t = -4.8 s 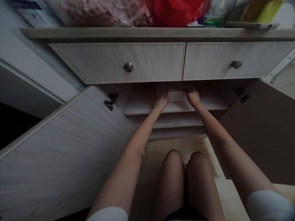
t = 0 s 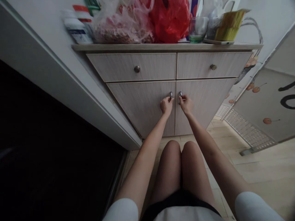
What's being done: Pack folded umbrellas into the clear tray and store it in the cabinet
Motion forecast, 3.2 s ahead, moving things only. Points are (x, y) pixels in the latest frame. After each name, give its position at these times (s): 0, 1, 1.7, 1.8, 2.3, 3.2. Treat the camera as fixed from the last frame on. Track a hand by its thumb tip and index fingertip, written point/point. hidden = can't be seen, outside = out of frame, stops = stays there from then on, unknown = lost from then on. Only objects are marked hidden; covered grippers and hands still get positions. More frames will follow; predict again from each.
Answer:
left hand: (173, 99)/(172, 99) (172, 101)/(169, 97) (160, 118)/(163, 112) (159, 119)/(163, 113) (166, 115)/(167, 109) (170, 108)/(171, 109)
right hand: (179, 96)/(180, 98) (182, 99)/(186, 94) (195, 124)/(196, 108) (195, 125)/(195, 109) (188, 115)/(187, 108) (185, 105)/(184, 105)

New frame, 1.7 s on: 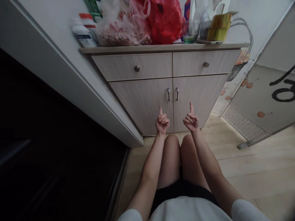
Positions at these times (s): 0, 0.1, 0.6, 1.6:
left hand: (158, 112)/(161, 107) (158, 113)/(161, 108) (165, 110)/(165, 105) (168, 104)/(169, 105)
right hand: (190, 116)/(191, 102) (190, 117)/(190, 103) (184, 109)/(183, 103) (181, 100)/(181, 101)

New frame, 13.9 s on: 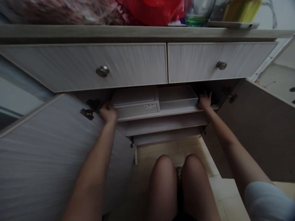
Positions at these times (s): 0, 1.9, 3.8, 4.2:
light wood cabinet door: (60, 165) (60, 165) (99, 176) (127, 149)
light wood cabinet door: (254, 128) (254, 128) hidden (212, 129)
left hand: (109, 106)/(110, 102) (108, 104)/(109, 102) (82, 219)/(88, 202) (156, 144)/(159, 144)
right hand: (199, 100)/(198, 95) (192, 101)/(189, 100) unknown

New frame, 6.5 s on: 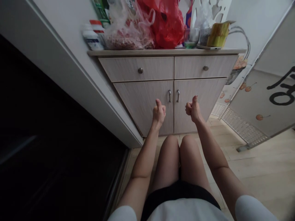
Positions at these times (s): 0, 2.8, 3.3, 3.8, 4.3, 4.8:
light wood cabinet door: (147, 109) (133, 122) (105, 128) (98, 128) stops
light wood cabinet door: (198, 105) (217, 117) (239, 119) (241, 116) stops
left hand: (156, 100)/(164, 114) (130, 137)/(131, 136) (91, 148)/(94, 150) (137, 124)/(137, 118) (167, 95)/(169, 97) (168, 95)/(169, 97)
right hand: (196, 93)/(192, 108) (225, 128)/(222, 127) (260, 129)/(257, 132) (279, 132)/(282, 123) (195, 95)/(195, 94) (195, 93)/(195, 94)

